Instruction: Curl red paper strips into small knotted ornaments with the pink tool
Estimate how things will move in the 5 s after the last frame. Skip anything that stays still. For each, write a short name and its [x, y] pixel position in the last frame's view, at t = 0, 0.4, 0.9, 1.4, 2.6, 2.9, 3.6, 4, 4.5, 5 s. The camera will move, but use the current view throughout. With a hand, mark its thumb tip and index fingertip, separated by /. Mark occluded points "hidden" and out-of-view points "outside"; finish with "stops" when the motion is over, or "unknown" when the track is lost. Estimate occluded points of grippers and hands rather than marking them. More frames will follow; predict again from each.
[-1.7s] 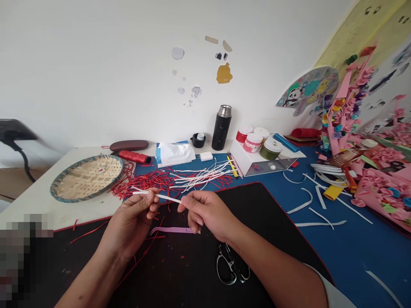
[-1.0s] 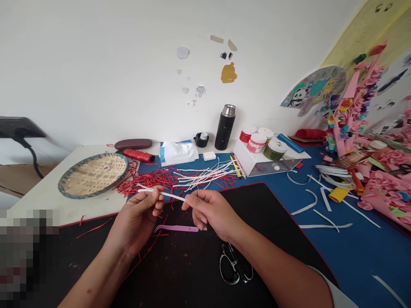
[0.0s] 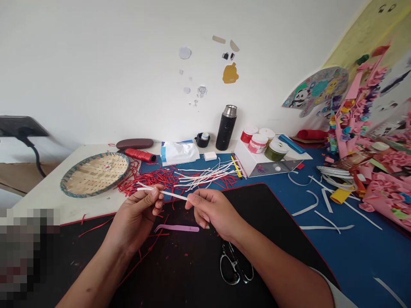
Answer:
white ribbon strips: [166, 193] [165, 193] [173, 201] [173, 200] [178, 204] [179, 204] [179, 205] [179, 204] stops
left hand: [165, 191]/[162, 189] [164, 190]/[162, 188] [177, 199]/[176, 200] [172, 195]/[169, 194] [179, 199]/[175, 203] [179, 199]/[178, 201] [179, 200]/[177, 201] [177, 198]/[174, 200] [182, 199]/[182, 212] [185, 201]/[183, 214]
right hand: [185, 193]/[188, 208] [185, 195]/[182, 208] [179, 202]/[181, 217] [181, 203]/[184, 217] [179, 205]/[180, 216] [180, 206]/[182, 217] [178, 206]/[184, 219] [181, 204]/[186, 217] [179, 202]/[187, 214] [177, 205]/[186, 216]

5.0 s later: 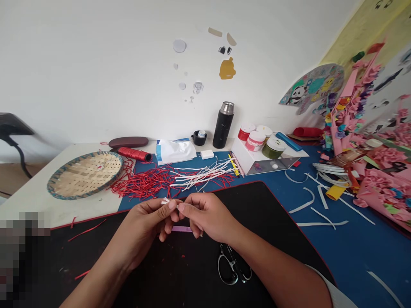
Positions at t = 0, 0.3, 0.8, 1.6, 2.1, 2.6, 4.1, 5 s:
white ribbon strips: [172, 202] [170, 201] [170, 204] [172, 201] [172, 205] [183, 211] [175, 203] [178, 205]
left hand: [180, 202]/[178, 215] [181, 201]/[179, 213] [167, 192]/[166, 198] [177, 204]/[177, 208] [181, 203]/[177, 213] [189, 218]/[189, 223] [182, 200]/[182, 203] [185, 203]/[185, 206]
right hand: [172, 206]/[182, 217] [174, 206]/[180, 217] [176, 211]/[174, 223] [172, 208]/[174, 223] [180, 194]/[184, 205] [177, 199]/[185, 205] [179, 196]/[180, 210] [170, 208]/[181, 214]

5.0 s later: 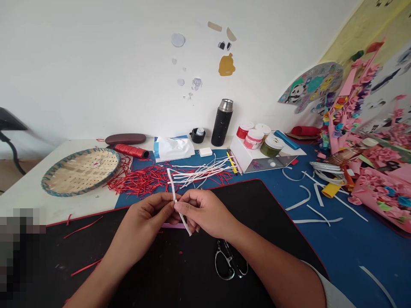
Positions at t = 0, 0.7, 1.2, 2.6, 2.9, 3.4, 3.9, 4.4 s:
white ribbon strips: [175, 202] [173, 201] [168, 197] [163, 204] [162, 204] stops
left hand: [182, 200]/[182, 203] [179, 200]/[176, 200] [173, 196]/[171, 198] [168, 195]/[174, 201] [171, 197]/[174, 203] [173, 199]/[171, 201] [170, 200]/[168, 193] [172, 199]/[171, 195]
right hand: [167, 205]/[179, 211] [170, 208]/[178, 215] [170, 210]/[178, 217] [166, 218]/[176, 226] stops

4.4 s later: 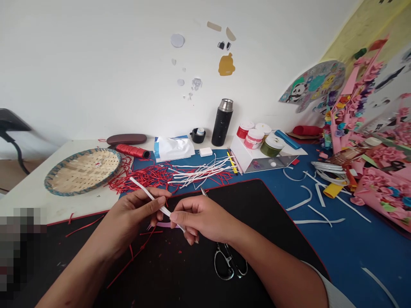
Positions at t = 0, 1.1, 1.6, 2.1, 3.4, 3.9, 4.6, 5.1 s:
white ribbon strips: [160, 205] [160, 206] [161, 205] [161, 203] [168, 202] [168, 201] [166, 202] [167, 207]
left hand: [171, 199]/[170, 195] [170, 199]/[169, 187] [172, 197]/[170, 187] [165, 200]/[172, 196] [170, 199]/[169, 206] [172, 203]/[174, 206] [171, 202]/[173, 207] [175, 207]/[170, 216]
right hand: [167, 217]/[173, 227] [163, 220]/[172, 230] [165, 217]/[171, 227] [167, 214]/[172, 227] [167, 213]/[170, 227] [167, 212]/[169, 227] [164, 214]/[166, 229] [173, 198]/[175, 207]

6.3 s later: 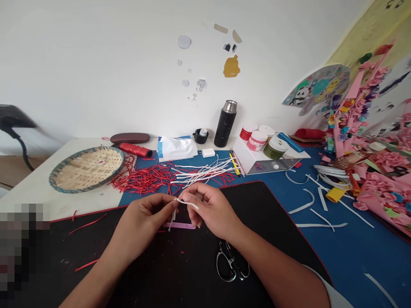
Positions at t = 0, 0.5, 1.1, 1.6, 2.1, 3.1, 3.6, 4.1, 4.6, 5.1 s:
left hand: [185, 202]/[181, 209] [184, 200]/[180, 208] [178, 201]/[180, 205] [179, 203]/[183, 206] [178, 204]/[184, 208] [178, 205]/[182, 209] [178, 206]/[184, 208] [178, 203]/[183, 207] stops
right hand: [179, 195]/[181, 201] [178, 198]/[182, 202] [172, 203]/[180, 207] [170, 207]/[180, 209] [172, 205]/[182, 209] [173, 207]/[183, 205] [171, 206]/[184, 206] [174, 205]/[183, 202] stops

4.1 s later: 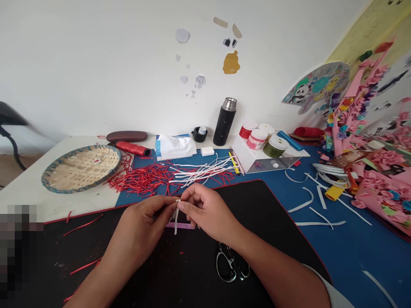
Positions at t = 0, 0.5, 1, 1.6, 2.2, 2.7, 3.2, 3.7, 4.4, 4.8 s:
left hand: [177, 204]/[182, 207] [177, 203]/[182, 207] [179, 203]/[184, 207] [178, 204]/[184, 206] [177, 202]/[182, 205] [177, 205]/[184, 206] [178, 205]/[184, 206] [178, 207]/[188, 205] [179, 202]/[183, 196] [183, 205]/[181, 203]
right hand: [172, 205]/[182, 202] [172, 206]/[181, 204] [173, 205]/[182, 203] [171, 205]/[182, 204] [171, 206]/[181, 205] [171, 205]/[182, 206] [171, 205]/[183, 205] [172, 205]/[185, 206] [178, 196]/[182, 200] [178, 201]/[182, 204]

